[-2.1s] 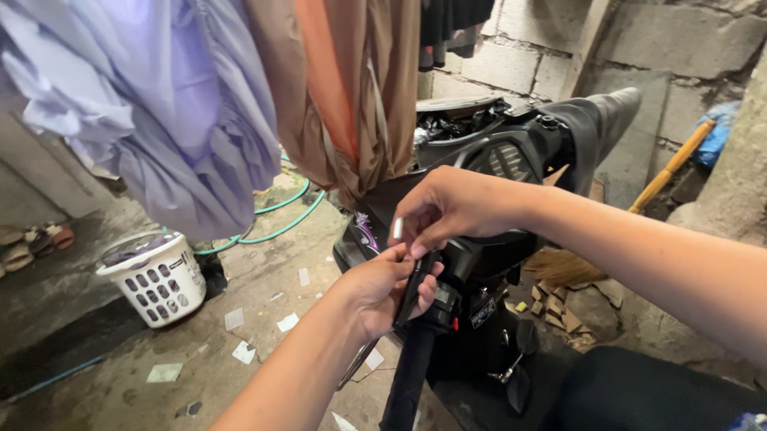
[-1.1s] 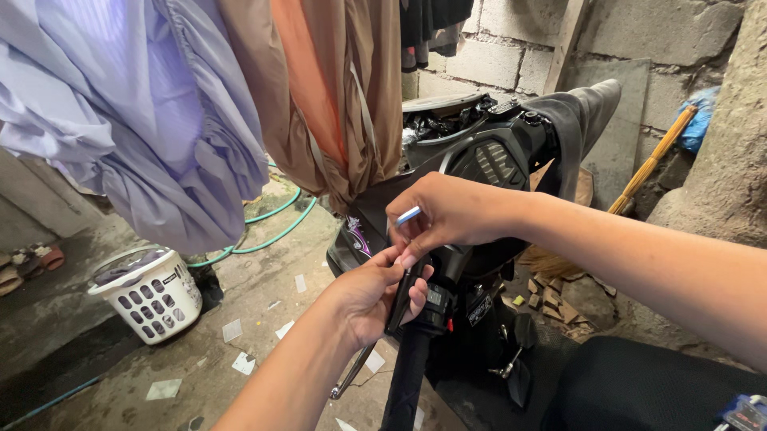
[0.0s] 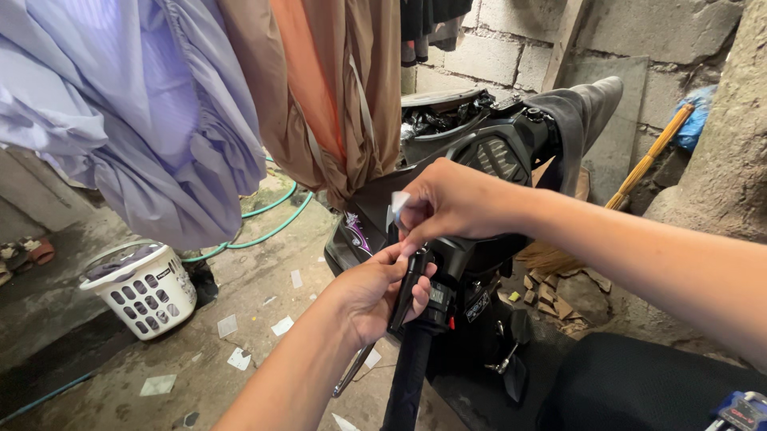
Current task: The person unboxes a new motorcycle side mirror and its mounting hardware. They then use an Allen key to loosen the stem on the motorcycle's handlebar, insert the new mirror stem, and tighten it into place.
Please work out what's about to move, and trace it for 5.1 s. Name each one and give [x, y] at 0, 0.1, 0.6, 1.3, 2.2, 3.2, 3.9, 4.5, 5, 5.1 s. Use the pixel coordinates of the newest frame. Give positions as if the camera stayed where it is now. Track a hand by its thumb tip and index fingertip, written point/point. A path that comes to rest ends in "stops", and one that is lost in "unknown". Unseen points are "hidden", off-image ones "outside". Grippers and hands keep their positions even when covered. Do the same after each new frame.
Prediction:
silver Allen key: [397, 210] [402, 214] [396, 216] [411, 231] [401, 220] [398, 220] [408, 219] [408, 170] [419, 237] [421, 239]
black mirror stem: [406, 291] [406, 291] [407, 294] [404, 296] [415, 298] [418, 298] [419, 297] [419, 267] stops
left hand: [407, 257]/[417, 243] [406, 257]/[416, 245] [411, 254]/[417, 243] [407, 258]/[416, 241] [419, 265]/[428, 248] [415, 259]/[428, 247] [414, 259]/[430, 246] [435, 264]/[434, 251] [435, 265]/[431, 255] [437, 262]/[437, 253]
right hand: [408, 249]/[420, 235] [407, 254]/[414, 239] [409, 256]/[427, 235] [405, 256]/[421, 243] [409, 254]/[427, 247] [418, 249]/[416, 244] [413, 248]/[413, 245] [425, 176]/[415, 187] [424, 239]/[430, 242] [427, 240]/[433, 242]

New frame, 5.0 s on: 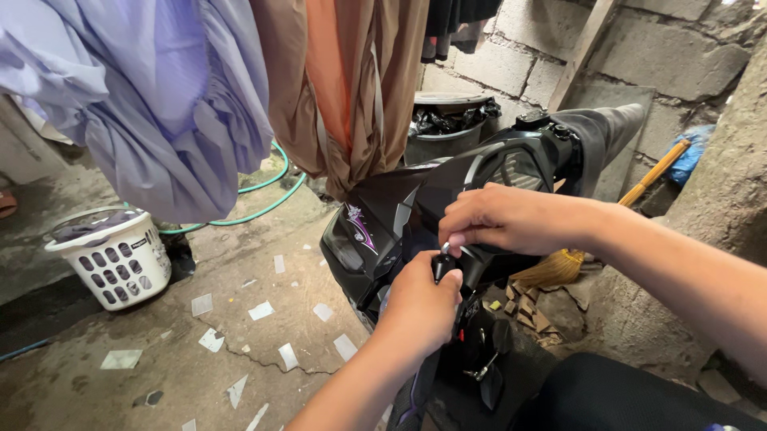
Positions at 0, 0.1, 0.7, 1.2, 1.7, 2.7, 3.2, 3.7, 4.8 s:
silver Allen key: [447, 245] [448, 248] [458, 254] [447, 236] [436, 217] [449, 252] [454, 267] hidden [453, 252]
left hand: [456, 275]/[450, 263] [460, 273]/[458, 263] [465, 273]/[454, 261] [466, 275]/[447, 266] [461, 277]/[437, 263] [469, 276]/[446, 272] [473, 273]/[446, 297] [481, 266]/[448, 287] [466, 266]/[439, 281]
right hand: [452, 248]/[456, 252] [456, 249]/[460, 252] [462, 262]/[472, 250] [460, 264]/[467, 262] [447, 216]/[458, 221] [467, 261]/[477, 249] [477, 246]/[470, 247] [470, 251]/[476, 236] [462, 257]/[465, 230]

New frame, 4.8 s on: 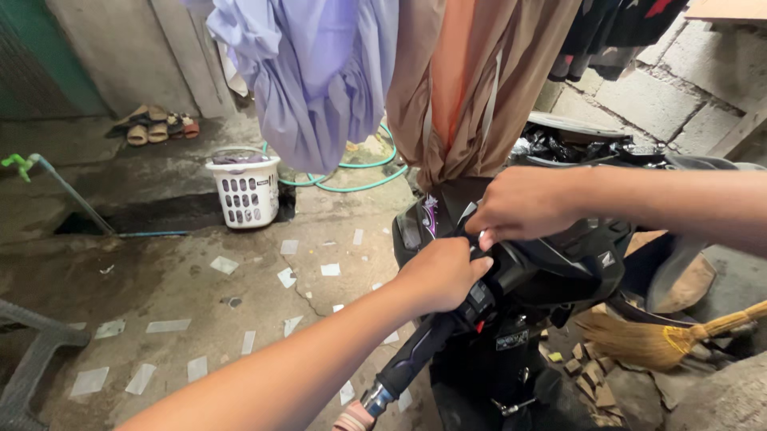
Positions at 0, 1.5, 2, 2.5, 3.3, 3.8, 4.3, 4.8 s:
silver Allen key: [478, 243] outside hidden hidden hidden hidden hidden hidden
black mirror stem: [476, 255] outside outside hidden hidden hidden hidden hidden
small gold adapter bolt: hidden outside outside outside [711, 211] [725, 216] [739, 221] hidden
left hand: [489, 263]/[461, 271] outside outside [676, 220]/[687, 206] [690, 193]/[692, 195] [733, 211]/[717, 208] [702, 182]/[704, 190] [737, 214]/[727, 205]
right hand: [484, 249]/[497, 228] outside outside outside [717, 220]/[710, 204] [726, 230]/[748, 201] [729, 235]/[724, 209] [719, 233]/[741, 213]

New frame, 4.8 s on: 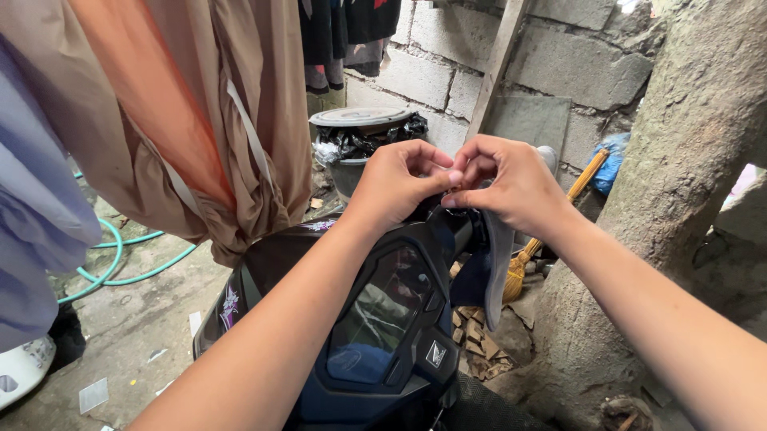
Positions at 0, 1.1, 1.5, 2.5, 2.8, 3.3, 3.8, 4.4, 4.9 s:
right hand: [449, 201]/[456, 176] [456, 197]/[460, 160] [458, 196]/[458, 159] [461, 196]/[455, 169] [461, 194]/[456, 167] [458, 196]/[460, 165] stops

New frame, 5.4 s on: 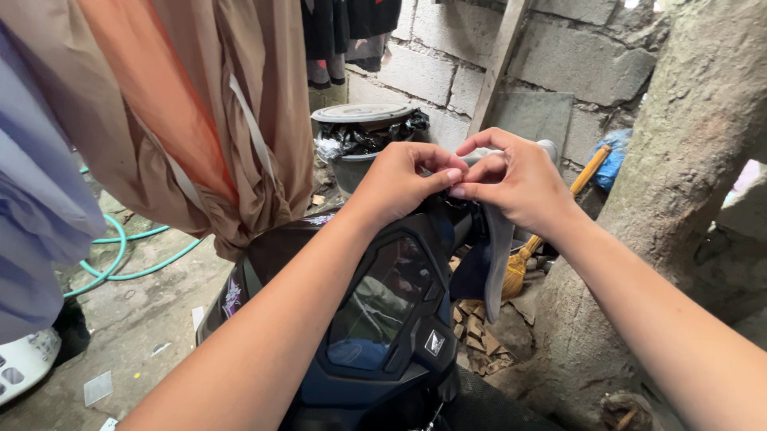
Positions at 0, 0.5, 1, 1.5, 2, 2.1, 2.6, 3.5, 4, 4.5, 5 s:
left hand: [456, 174]/[458, 170] [456, 176]/[451, 169] [455, 175]/[451, 167] [453, 172]/[447, 170] [458, 180]/[459, 168] [459, 178]/[453, 172] [446, 152]/[453, 150] [456, 174]/[452, 167] [453, 166]/[454, 166] [451, 177]/[454, 167] [445, 176]/[458, 159]
right hand: [457, 191]/[460, 158] [471, 187]/[467, 148] [451, 185]/[465, 151] [455, 190]/[468, 155] [459, 191]/[463, 156] [459, 192]/[464, 151] [455, 191]/[463, 150] [448, 190]/[462, 155] [450, 195]/[452, 156] [471, 175]/[463, 146] [457, 192]/[456, 148]

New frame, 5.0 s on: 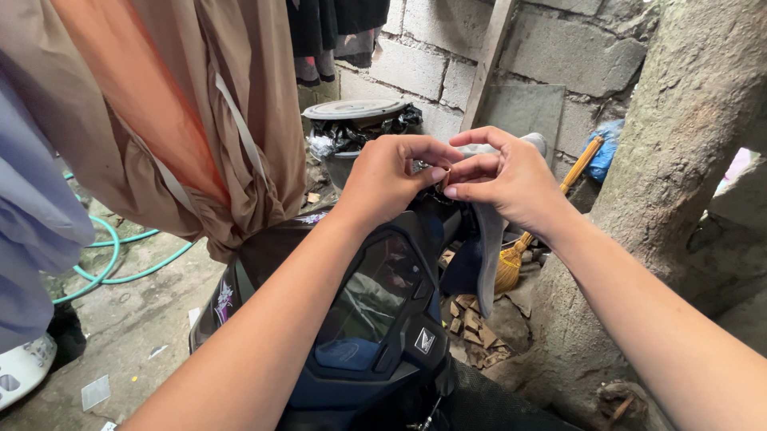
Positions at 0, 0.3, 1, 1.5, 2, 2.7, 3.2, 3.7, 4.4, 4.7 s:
left hand: [440, 176]/[453, 158] [436, 166]/[448, 155] [452, 176]/[443, 168] [450, 170]/[447, 164] [451, 158]/[442, 163] [447, 161]/[455, 161] [452, 173]/[446, 163] [453, 172]/[443, 163] [447, 162]/[443, 164] [432, 136]/[441, 156]

